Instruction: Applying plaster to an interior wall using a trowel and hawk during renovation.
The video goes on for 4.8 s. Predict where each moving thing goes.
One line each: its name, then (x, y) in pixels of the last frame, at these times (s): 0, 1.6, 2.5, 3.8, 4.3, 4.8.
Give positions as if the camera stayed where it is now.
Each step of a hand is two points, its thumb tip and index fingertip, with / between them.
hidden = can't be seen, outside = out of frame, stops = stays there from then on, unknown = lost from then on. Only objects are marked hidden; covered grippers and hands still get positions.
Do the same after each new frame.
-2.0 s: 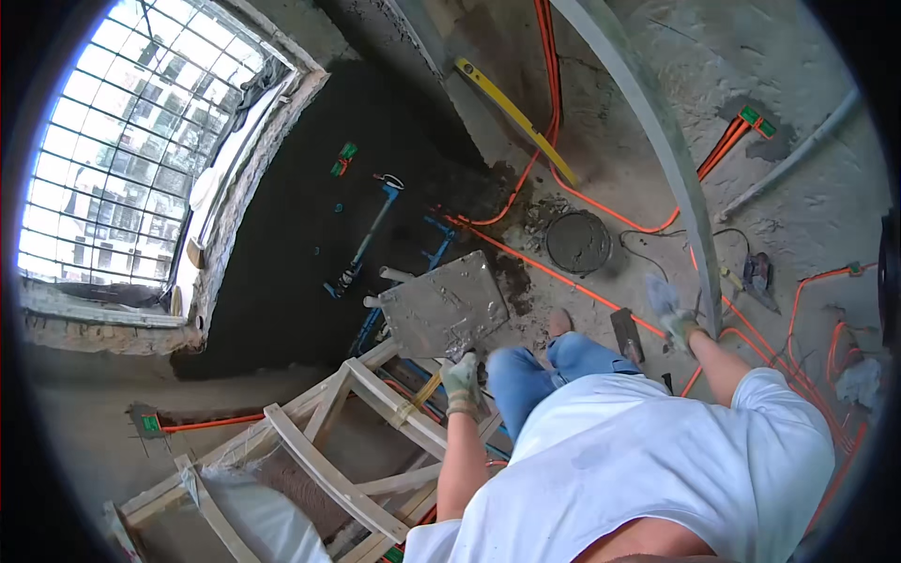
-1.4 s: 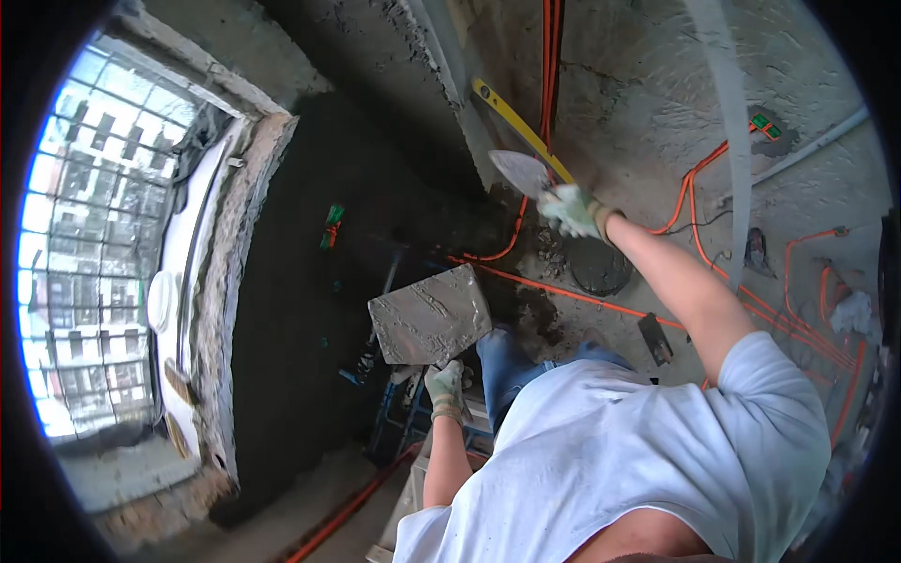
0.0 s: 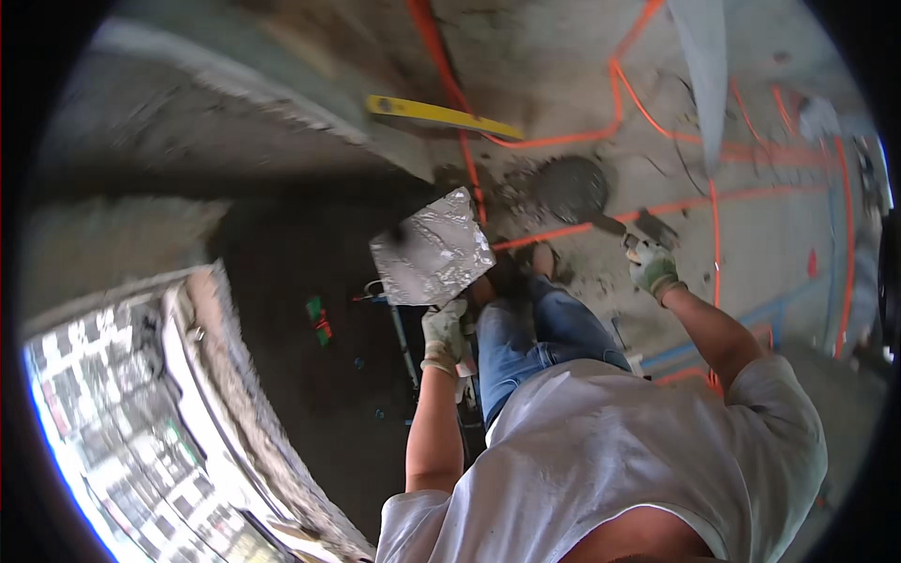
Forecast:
square plastering hawk: (432, 252) (543, 221) (526, 227) (400, 218) (328, 213) (238, 179)
pointed trowel with wooden handle: (611, 227) (557, 215) (571, 201) (522, 226) (371, 196) hidden
left hand: (463, 300)/(463, 301) (523, 240)/(516, 242) (507, 251)/(499, 249) (446, 287)/(438, 282) (386, 286)/(379, 281) (282, 251)/(281, 247)
right hand: (631, 259)/(630, 251) (560, 238)/(567, 235) (568, 224)/(572, 227) (577, 231)/(586, 214) (446, 185)/(447, 159) (145, 43)/(179, 34)

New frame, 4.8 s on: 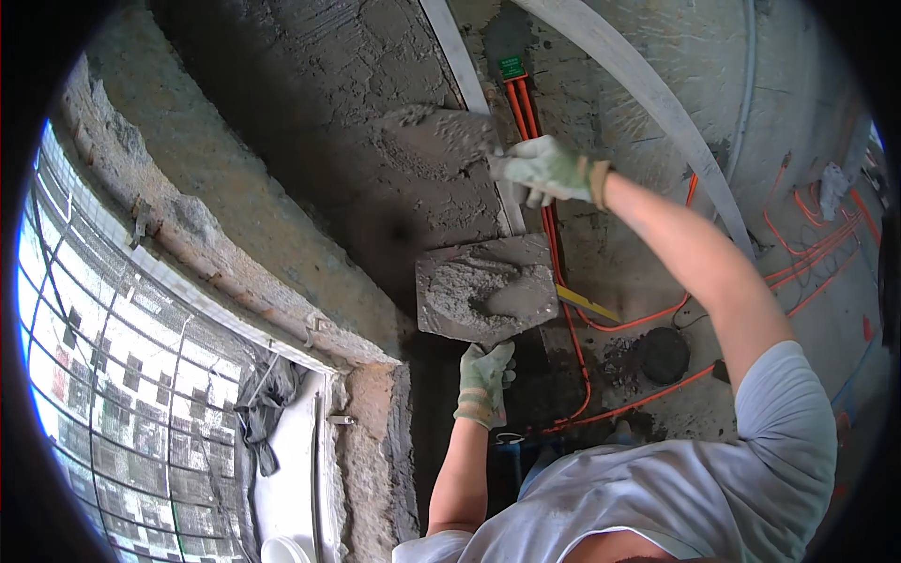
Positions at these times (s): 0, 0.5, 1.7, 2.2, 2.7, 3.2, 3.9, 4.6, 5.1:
square plastering hawk: (487, 289) (496, 284) (495, 309) (478, 277) (498, 287) (493, 289) (481, 300) (490, 293) (493, 294)
pointed trowel with wooden handle: (458, 141) (478, 148) (510, 124) (486, 262) (405, 50) (404, 64) (498, 96) (496, 150) (475, 109)
left hand: (512, 342)/(505, 343) (528, 335)/(520, 337) (519, 362)/(515, 362) (499, 346)/(492, 341) (524, 346)/(519, 346) (520, 345)/(516, 346) (508, 356)/(506, 358) (518, 350)/(515, 352) (521, 350)/(517, 351)
right hand: (499, 170)/(500, 178) (532, 182)/(544, 171) (559, 193)/(577, 178) (546, 279)/(558, 253) (463, 63)/(473, 85) (468, 83)/(508, 82) (573, 108)/(592, 95) (555, 199)/(567, 200) (540, 114)/(566, 112)

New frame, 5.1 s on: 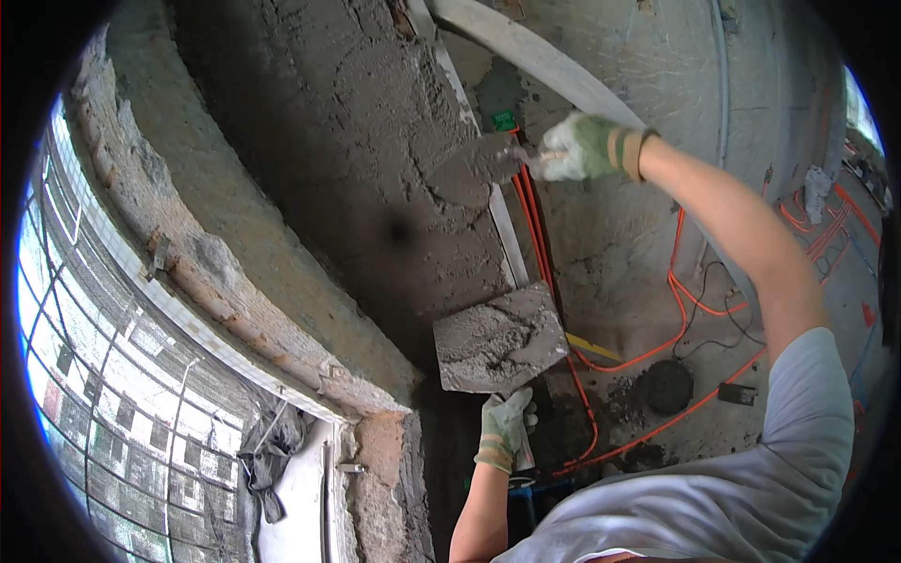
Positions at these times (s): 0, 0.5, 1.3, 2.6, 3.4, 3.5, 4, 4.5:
square plastering hawk: (500, 339) (503, 338) (510, 345) (467, 329) (438, 319) (445, 319) (460, 330) (474, 325)
pointed trowel with wooden handle: (479, 165) (505, 45) (508, 76) (389, 223) (389, 144) (373, 87) (453, 307) (453, 108)
left hand: (530, 389)/(526, 392) (533, 388)/(529, 389) (541, 394)/(539, 396) (498, 388)/(494, 388) (470, 371)/(466, 372) (477, 372)/(472, 373) (490, 376)/(487, 381) (503, 378)/(499, 382)
right hand: (538, 166)/(560, 163) (566, 90)/(573, 73) (564, 116)/(557, 112) (448, 236)/(470, 219) (449, 136)/(478, 115) (436, 79)/(466, 62) (515, 296)/(539, 290) (525, 121)/(549, 113)

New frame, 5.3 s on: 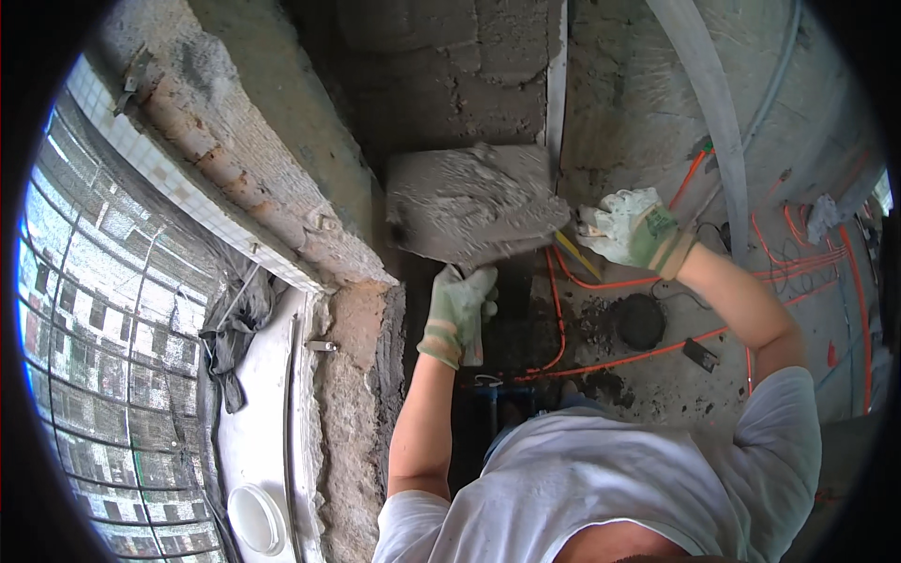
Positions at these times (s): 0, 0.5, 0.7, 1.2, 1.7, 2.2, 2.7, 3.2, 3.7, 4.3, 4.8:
square plastering hawk: (474, 204) (455, 172) (461, 196) (454, 212) (533, 320) (584, 383) (593, 369) (592, 361) (593, 342) (602, 346) (600, 322)
pointed trowel with wooden handle: (524, 218) (488, 135) (373, 30) outside (634, 338) (652, 339) (632, 346) (627, 351) (620, 333) (611, 337) (635, 286)
left hand: (494, 272)/(489, 270) (466, 252)/(462, 249) (483, 270)/(476, 266) (473, 279)/(469, 279) (552, 370)/(552, 377) (573, 401)/(568, 406) (577, 381)/(567, 383) (572, 375)/(563, 377) (572, 352)/(565, 350) (584, 368)/(578, 368) (594, 360)/(583, 362)
right hand: (585, 232)/(596, 219) (567, 156)/(570, 135) (460, 58)/(478, 41) outside (654, 346)/(650, 359) (675, 346)/(678, 348) (635, 359)/(636, 362) (627, 366)/(629, 366) (616, 357)/(617, 357) (622, 362)/(627, 357) (640, 334)/(642, 332)

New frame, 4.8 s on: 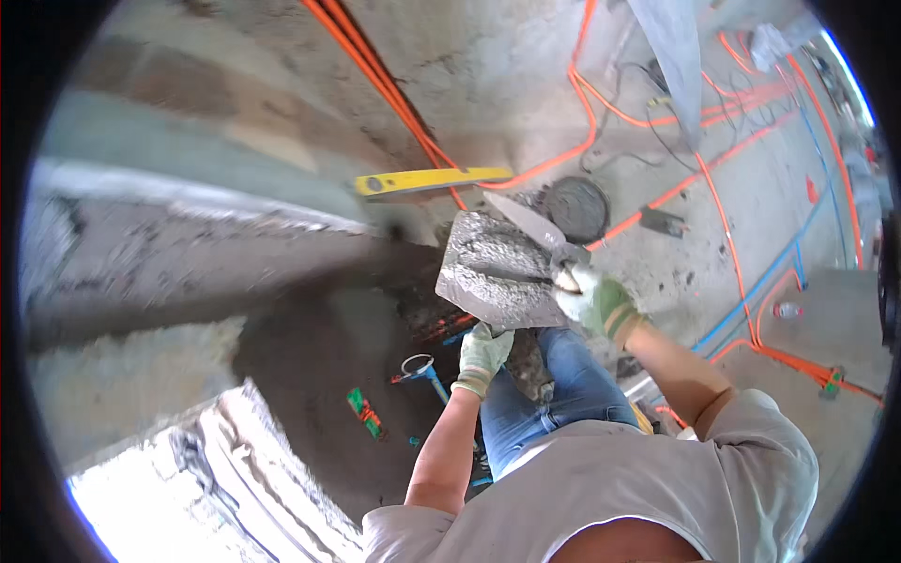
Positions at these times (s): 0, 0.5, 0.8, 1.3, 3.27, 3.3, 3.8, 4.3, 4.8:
square plastering hawk: (507, 270) (441, 300) (355, 343) (255, 414) (176, 341) (171, 342) (204, 339) (207, 324) (205, 326)
pointed trowel with wooden handle: (531, 225) (471, 252) (427, 325) (287, 385) (154, 346) (154, 349) (54, 329) hidden hidden
left hand: (513, 327)/(503, 328) (496, 352)/(492, 353) (428, 397)/(425, 392) (328, 471)/(322, 453) (244, 396)/(247, 389) (242, 397)/(244, 390) (266, 379)/(270, 376) (269, 370)/(271, 369) (267, 370)/(269, 368)
right hand: (557, 296)/(560, 289) (552, 308)/(549, 292) (530, 344)/(532, 320) (364, 377)/(352, 371) (213, 358)/(210, 329) (205, 360)/(200, 323) (44, 317)/(41, 259) unknown

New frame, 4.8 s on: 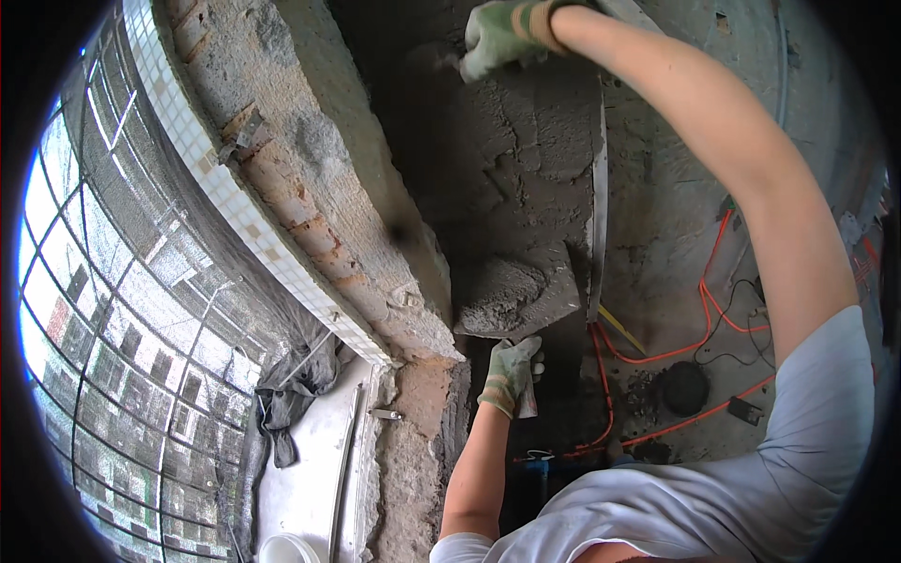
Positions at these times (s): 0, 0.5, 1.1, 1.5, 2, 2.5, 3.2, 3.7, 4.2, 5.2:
square plastering hawk: (514, 291) (515, 292) (552, 290) (545, 287) (551, 286) (550, 288) (574, 343) (539, 334) (553, 318) (552, 300)
pointed trowel with wooden handle: (434, 62) (512, 235) (521, 182) (534, 114) (547, 49) (553, 223) (579, 335) (567, 358) (576, 312) (615, 203)
left hand: (539, 338)/(535, 342) (540, 342)/(537, 346) (573, 342)/(568, 344) (569, 335)/(565, 339) (574, 336)/(571, 338) (572, 335)/(568, 335) (593, 387)/(590, 392) (564, 382)/(559, 383) (574, 370)/(569, 369) (573, 349)/(568, 351)
right hand: (477, 78)/(498, 70) (572, 256)/(581, 250) (577, 208)/(576, 188) (606, 142)/(618, 144) (610, 95)/(619, 88) (604, 259)/(610, 251) (621, 355)/(624, 347) (610, 366)/(618, 356) (618, 338)/(624, 322) (639, 251)/(644, 243)

